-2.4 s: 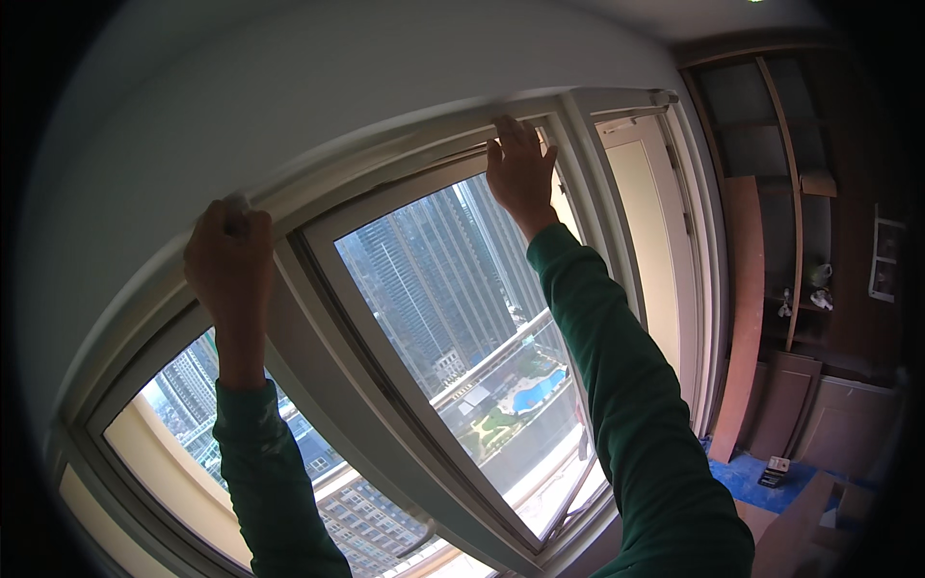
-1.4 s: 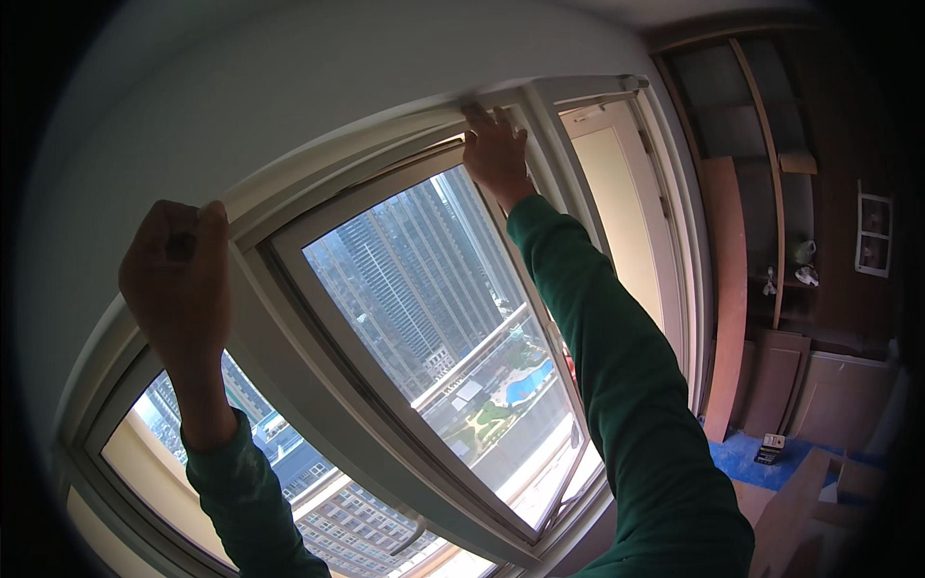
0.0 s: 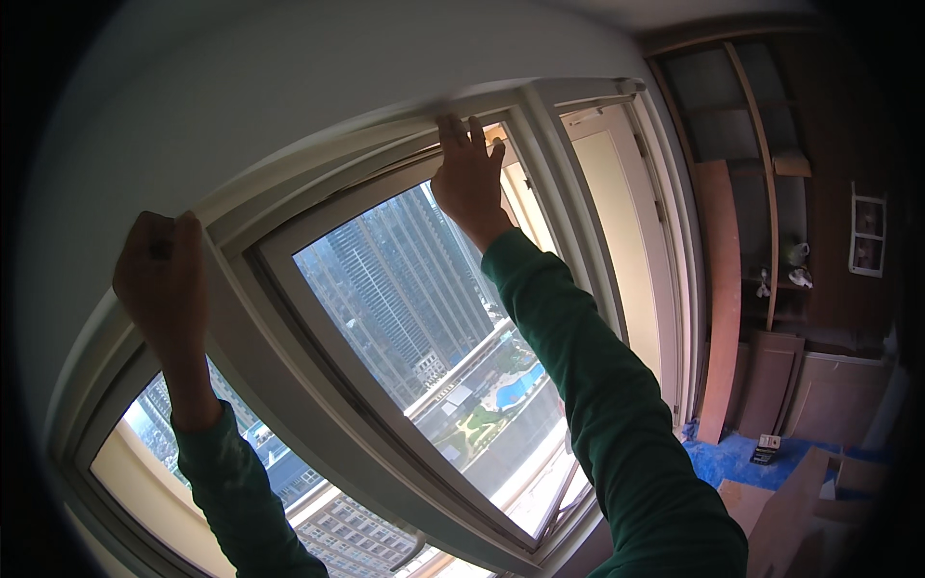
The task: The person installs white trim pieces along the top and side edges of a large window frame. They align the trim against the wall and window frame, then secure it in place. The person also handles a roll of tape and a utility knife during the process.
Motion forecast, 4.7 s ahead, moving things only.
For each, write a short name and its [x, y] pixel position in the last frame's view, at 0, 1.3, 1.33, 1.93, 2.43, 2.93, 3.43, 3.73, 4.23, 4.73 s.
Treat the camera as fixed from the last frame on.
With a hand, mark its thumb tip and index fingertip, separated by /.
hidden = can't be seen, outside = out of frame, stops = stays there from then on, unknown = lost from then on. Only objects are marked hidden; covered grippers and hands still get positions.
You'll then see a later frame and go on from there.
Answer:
roll of white masking tape: [163, 243] [190, 243] [190, 243] [188, 241] [168, 233] [194, 235] stops
left hand: [182, 221]/[180, 245] [203, 258]/[197, 279] [203, 258]/[198, 278] [199, 253]/[194, 275] [189, 209]/[183, 243] [205, 250]/[197, 264] [208, 238]/[196, 241] [207, 234]/[195, 251] [202, 247]/[197, 259] [204, 242]/[199, 256]
right hand: [450, 163]/[449, 117] [458, 161]/[452, 115] [462, 159]/[459, 113] [456, 158]/[453, 109] [465, 154]/[461, 108] [451, 163]/[439, 112] [426, 174]/[417, 120] [425, 175]/[415, 119] [411, 178]/[405, 126] [395, 188]/[391, 134]

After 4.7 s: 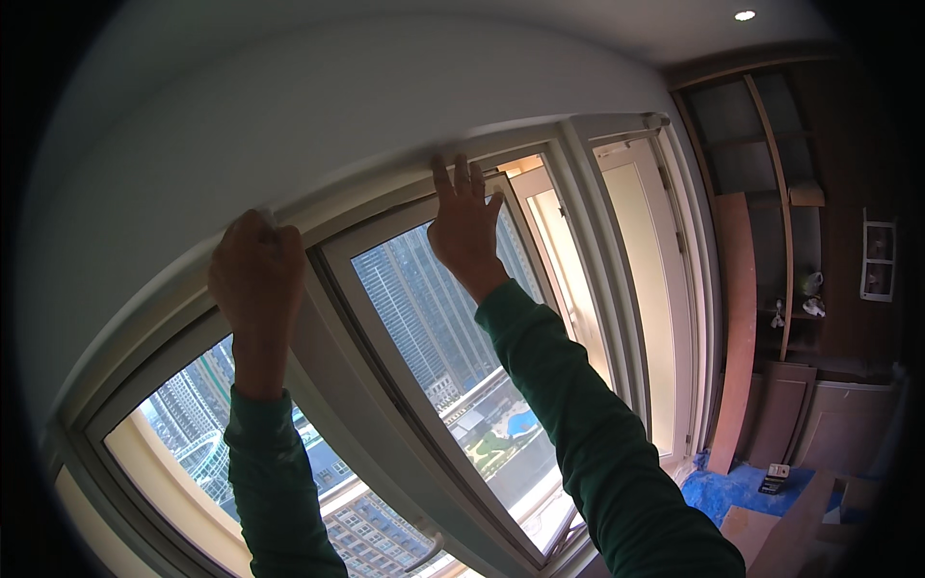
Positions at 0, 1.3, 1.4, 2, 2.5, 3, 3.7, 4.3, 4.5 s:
roll of white masking tape: [266, 223] [287, 220] [291, 220] [267, 218] [263, 220] [271, 233] [268, 231] [282, 196] [282, 169]
left hand: [273, 234]/[267, 246] [287, 215]/[275, 238] [296, 204]/[281, 226] [275, 205]/[260, 223] [270, 213]/[264, 227] [277, 235]/[270, 245] [277, 237]/[268, 244] [298, 196]/[286, 210] [300, 181]/[282, 201]
right hand: [446, 207]/[446, 158] [445, 217]/[437, 163] [446, 217]/[436, 163] [426, 229]/[421, 171] [415, 229]/[413, 173] [380, 242]/[373, 186] [373, 251]/[363, 192] [388, 233]/[384, 180] [391, 232]/[381, 179]

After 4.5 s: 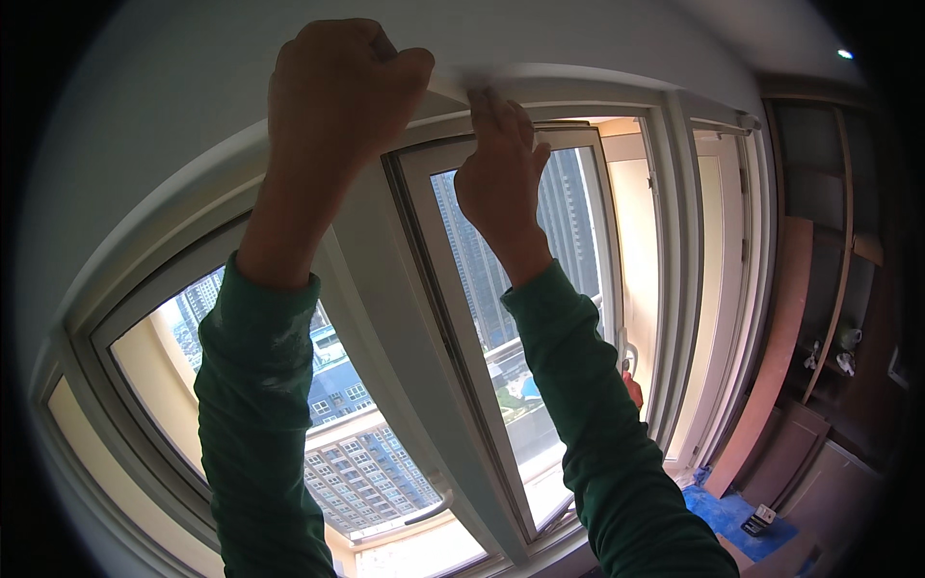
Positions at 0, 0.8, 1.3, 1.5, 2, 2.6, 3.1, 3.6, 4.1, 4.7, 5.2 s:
roll of white masking tape: [382, 53] [351, 119] [349, 118] [350, 117] [346, 119] [335, 123] [347, 120] stops
left hand: [401, 69]/[373, 89] [358, 125]/[338, 135] [355, 126]/[339, 138] [356, 127]/[339, 133] [361, 127]/[340, 136] [353, 126]/[338, 132] [356, 121]/[341, 127] [357, 120]/[340, 127] [355, 113]/[340, 119] [355, 117]/[340, 125] [350, 118]/[337, 127]
right hand: [480, 154]/[480, 96] [456, 163]/[457, 103] [465, 158]/[471, 103] [458, 161]/[462, 106] [428, 164]/[431, 106] [436, 172]/[436, 104] [413, 167]/[419, 111] [417, 160]/[437, 103] [422, 177]/[424, 110] [418, 173]/[422, 112] [416, 173]/[414, 115]

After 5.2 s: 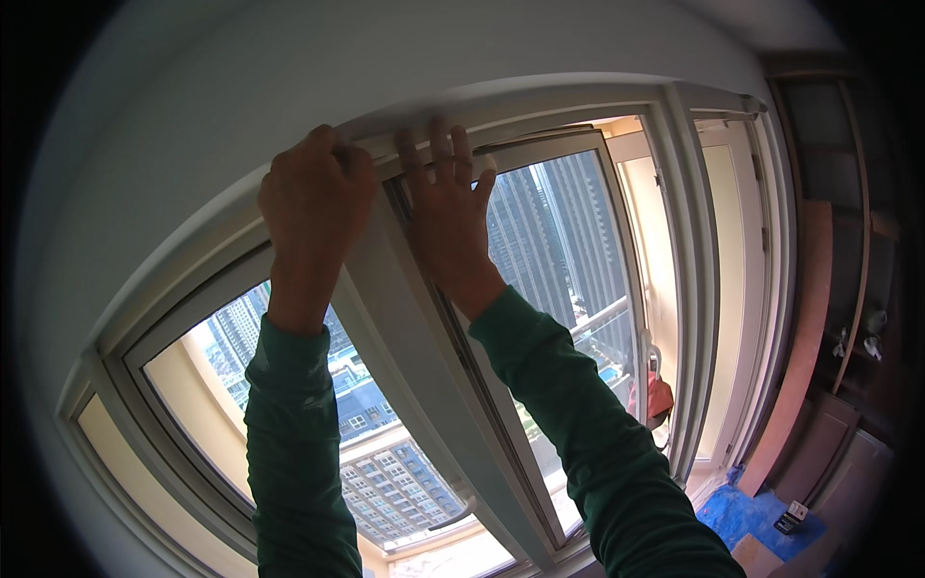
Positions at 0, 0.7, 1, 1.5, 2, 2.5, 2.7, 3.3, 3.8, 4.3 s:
roll of white masking tape: [343, 150] [331, 152] [316, 150] [371, 235] [370, 230] [363, 240] [354, 235] [382, 237] [371, 236] [367, 249]
left hand: [347, 152]/[337, 161] [354, 148]/[341, 157] [343, 135]/[331, 148] [388, 223]/[368, 192] [387, 240]/[362, 200] [373, 237]/[355, 200] [366, 239]/[350, 200] [391, 241]/[374, 202] [383, 239]/[362, 205] [377, 239]/[355, 205]
right hand: [421, 195]/[412, 140] [391, 203]/[391, 140] [386, 200]/[382, 147] [391, 210]/[397, 152] [379, 209]/[372, 153] [592, 137]/[602, 97] [639, 129]/[648, 95] [461, 176]/[457, 129] [376, 202]/[368, 147] [584, 139]/[589, 91]

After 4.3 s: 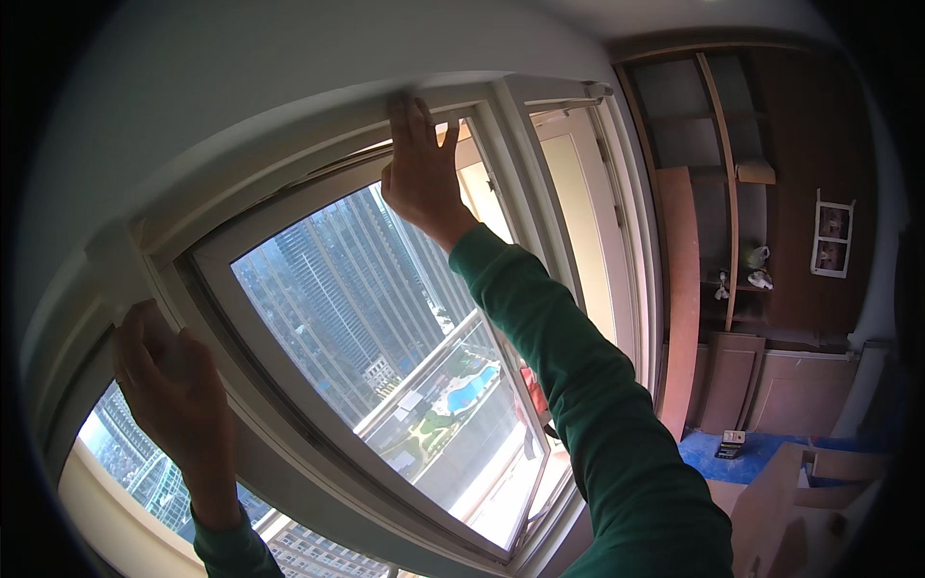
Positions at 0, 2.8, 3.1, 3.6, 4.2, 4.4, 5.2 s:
left hand: [178, 337]/[145, 302] outside outside stops

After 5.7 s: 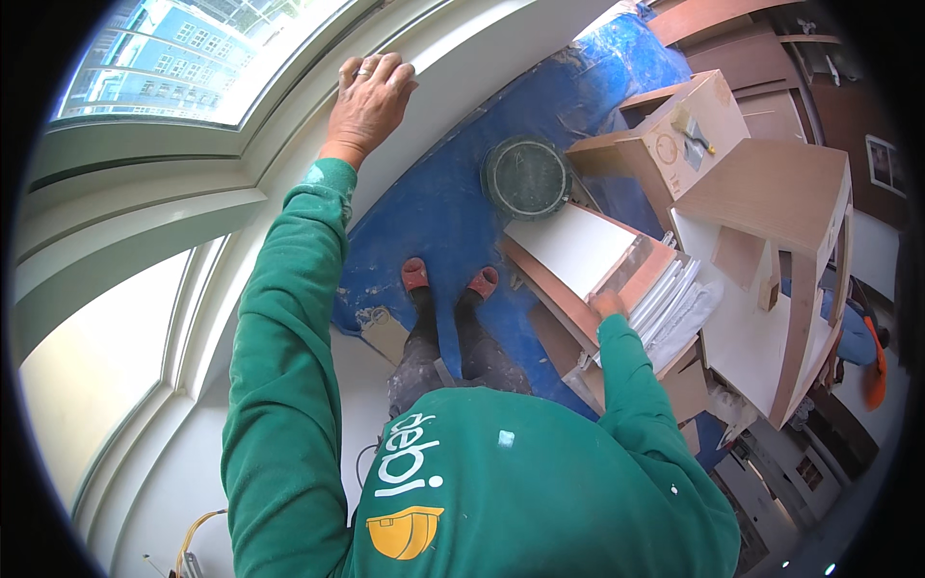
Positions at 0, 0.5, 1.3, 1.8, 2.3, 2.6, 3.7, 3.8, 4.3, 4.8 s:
left hand: [412, 83]/[409, 71] [419, 81]/[410, 76] [423, 86]/[411, 85] [410, 81]/[398, 83] [411, 81]/[397, 79] [413, 80]/[400, 75] [400, 341]/[397, 342] [389, 393]/[388, 392] [388, 459]/[384, 459] [341, 561]/[334, 566]
right hand: [591, 293]/[604, 298] [594, 292]/[609, 294] [596, 295]/[607, 298] [586, 292]/[595, 297] [594, 292]/[601, 296] [592, 291]/[602, 295] [597, 279]/[609, 279] [588, 281]/[601, 274] [476, 311]/[481, 300] [432, 327]/[427, 313]

